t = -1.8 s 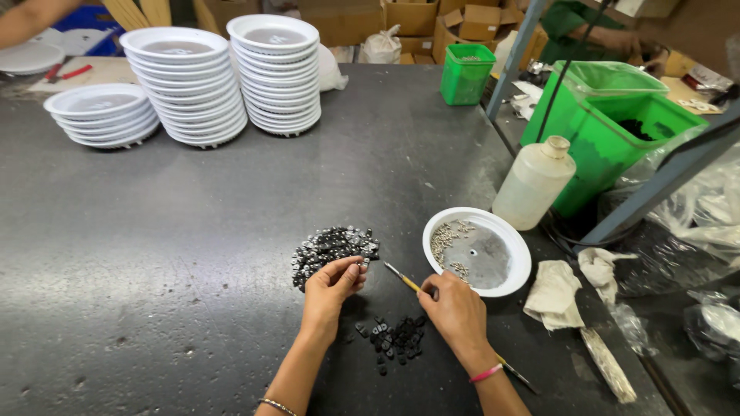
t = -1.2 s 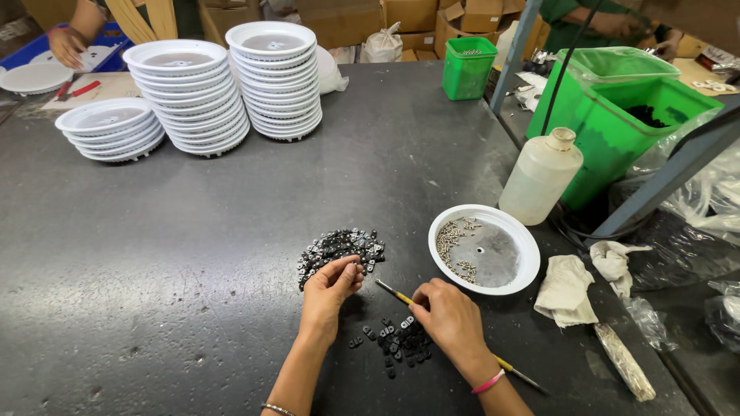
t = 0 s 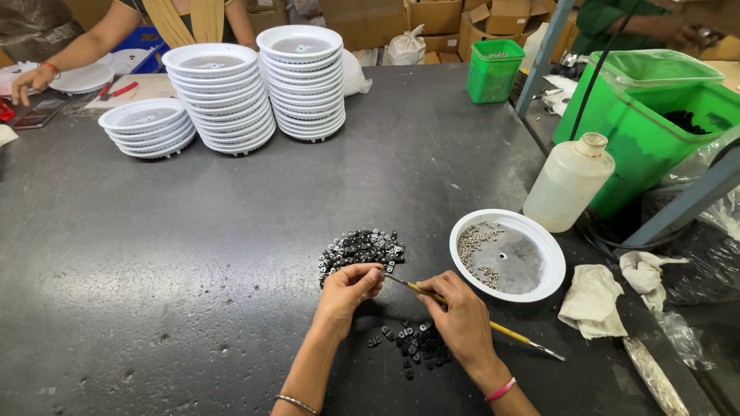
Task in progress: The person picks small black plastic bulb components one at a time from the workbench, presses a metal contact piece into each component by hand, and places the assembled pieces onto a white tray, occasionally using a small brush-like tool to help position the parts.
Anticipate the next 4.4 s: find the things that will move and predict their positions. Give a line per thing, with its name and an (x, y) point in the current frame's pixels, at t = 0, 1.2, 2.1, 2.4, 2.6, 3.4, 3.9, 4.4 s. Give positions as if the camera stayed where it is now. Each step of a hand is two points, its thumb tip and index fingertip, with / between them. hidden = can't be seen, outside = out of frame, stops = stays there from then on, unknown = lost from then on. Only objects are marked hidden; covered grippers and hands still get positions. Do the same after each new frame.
thin yellow-handled brush tool: (474, 317) (474, 311) (476, 306) (475, 307) (472, 306) (474, 305) (486, 324) (483, 330)
small black plastic bulb component: (382, 272) (379, 280) (382, 279) (384, 278) (382, 275) (385, 277) (378, 268) (341, 250)
left hand: (375, 272)/(381, 267) (379, 285)/(381, 276) (380, 283)/(383, 275) (382, 281)/(385, 274) (380, 278)/(383, 271) (382, 280)/(385, 272) (372, 269)/(381, 261) (336, 255)/(338, 242)
right hand: (419, 297)/(421, 288) (423, 297)/(427, 292) (423, 295)/(429, 287) (429, 288)/(430, 289) (421, 294)/(430, 286) (430, 287)/(427, 290) (448, 287)/(454, 278) (450, 283)/(454, 269)

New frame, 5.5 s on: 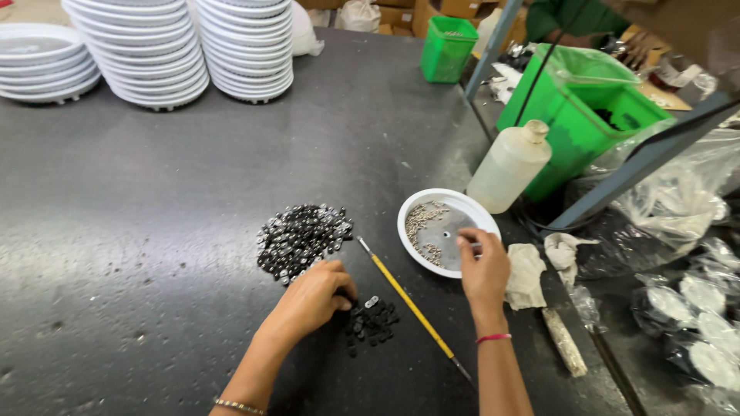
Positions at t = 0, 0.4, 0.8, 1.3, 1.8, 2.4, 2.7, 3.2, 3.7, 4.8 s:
small black plastic bulb component: (353, 303) (360, 282) (368, 264) (369, 264) (373, 266) (369, 272) (363, 259) (364, 268) (368, 262) (371, 263)
left hand: (348, 308)/(350, 296) (355, 287)/(351, 276) (363, 273)/(365, 262) (364, 270)/(364, 263) (367, 273)/(367, 266) (363, 276)/(365, 268) (358, 267)/(358, 260) (358, 268)/(356, 265) (365, 270)/(370, 261) (369, 271)/(367, 265)
right hand: (459, 238)/(462, 231) (443, 252)/(442, 244) (443, 251)/(443, 248) (383, 260)/(383, 256) (378, 267)/(381, 263) (372, 272)/(374, 268) (428, 247)/(429, 239) (438, 252)/(439, 247) (434, 249)/(437, 248) (380, 263)/(381, 259)

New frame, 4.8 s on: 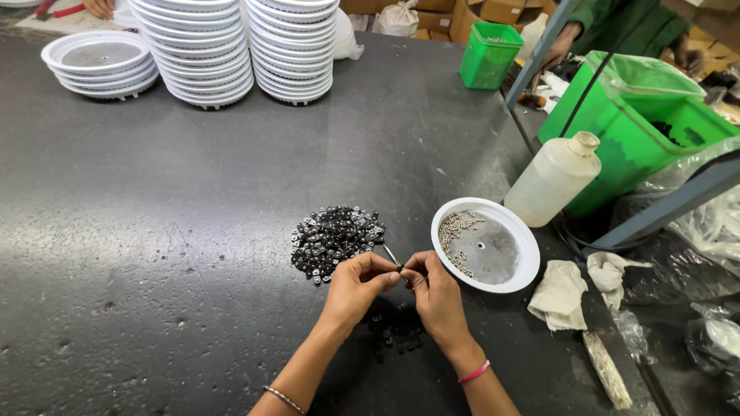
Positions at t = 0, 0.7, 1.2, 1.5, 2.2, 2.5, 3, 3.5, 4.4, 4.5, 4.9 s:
small black plastic bulb component: (400, 269) (403, 268) (402, 266) (401, 267) (402, 276) (377, 251) hidden hidden hidden hidden hidden
small black plastic bulb component: hidden hidden hidden hidden hidden hidden hidden (360, 317) (389, 273) stops
left hand: (397, 277)/(395, 271) (400, 276)/(398, 272) (400, 273)/(398, 270) (400, 275)/(397, 272) (400, 283)/(398, 278) (372, 257)/(373, 249) (356, 263)/(355, 253) (351, 322)/(351, 308) (385, 279)/(383, 271) (385, 275)/(386, 266) (386, 273)/(388, 261)
right hand: (409, 270)/(410, 266) (409, 267)/(410, 263) (412, 268)/(410, 261) (411, 269)/(411, 265) (414, 276)/(406, 272) (405, 268)/(407, 259) (408, 287)/(414, 276) (463, 256)/(464, 249) (457, 251)/(461, 247) (436, 255)/(440, 252) (401, 276)/(405, 271)

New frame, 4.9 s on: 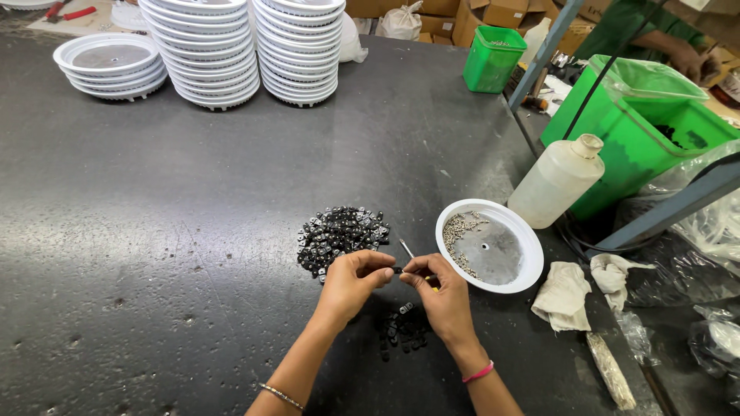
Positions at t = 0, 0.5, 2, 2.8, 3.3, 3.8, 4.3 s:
small black plastic bulb component: (397, 270) (403, 271) (411, 276) (385, 263) (391, 263) (362, 264) (361, 268)
left hand: (390, 273)/(392, 261) (396, 274)/(395, 266) (405, 279)/(406, 272) (375, 260)/(379, 256) (386, 267)/(392, 261) (363, 259)/(368, 251) (356, 268)/(362, 263)
right hand: (405, 276)/(409, 271) (408, 273)/(411, 268) (419, 277)/(416, 271) (472, 252)/(471, 242) (456, 263)/(457, 258) (444, 263)/(447, 257) (446, 262)/(447, 265)

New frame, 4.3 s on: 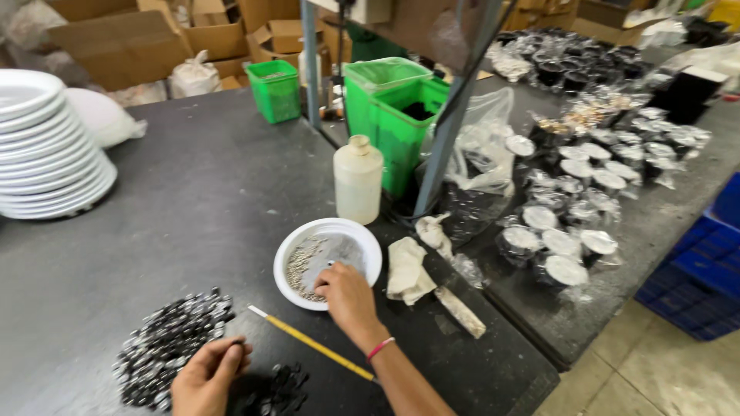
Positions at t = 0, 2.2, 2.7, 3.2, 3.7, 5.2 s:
small black plastic bulb component: (243, 343) hidden hidden hidden (269, 326) (271, 317)
right hand: (317, 290)/(320, 292) (258, 311)/(259, 311) (240, 322)/(245, 326) (251, 330)/(254, 327) (281, 315)/(283, 314) (280, 316)/(275, 307)

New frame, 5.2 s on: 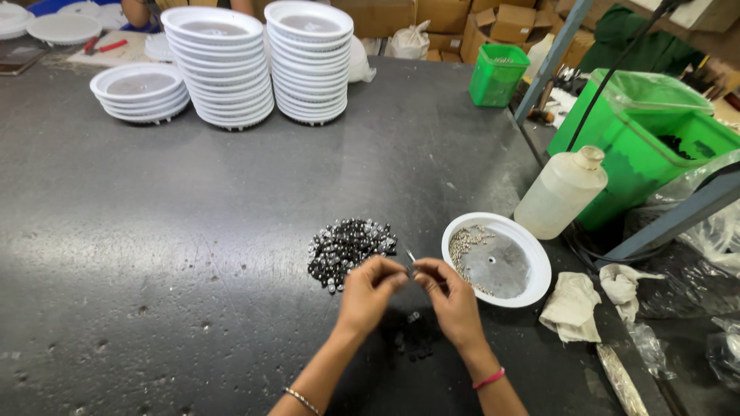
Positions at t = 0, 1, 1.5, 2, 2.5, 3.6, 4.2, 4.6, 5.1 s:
small black plastic bulb component: hidden (413, 319) (414, 302) (408, 284) (410, 279) (410, 289) (392, 267) (394, 259) (379, 255)
left hand: (400, 277)/(400, 271) (407, 322)/(407, 313) (410, 303)/(404, 298) (405, 289)/(406, 278) (404, 283)/(401, 278) (398, 291)/(403, 285) (383, 263)/(386, 261) (389, 263)/(396, 257) (376, 258)/(383, 255)
right hand: (419, 277)/(418, 267) (500, 259)/(501, 252) (467, 271)/(465, 263) (465, 262)/(464, 257) (420, 283)/(420, 280) (417, 290)/(413, 286) (466, 259)/(467, 251) (491, 244)/(491, 238) (471, 241)/(469, 235)

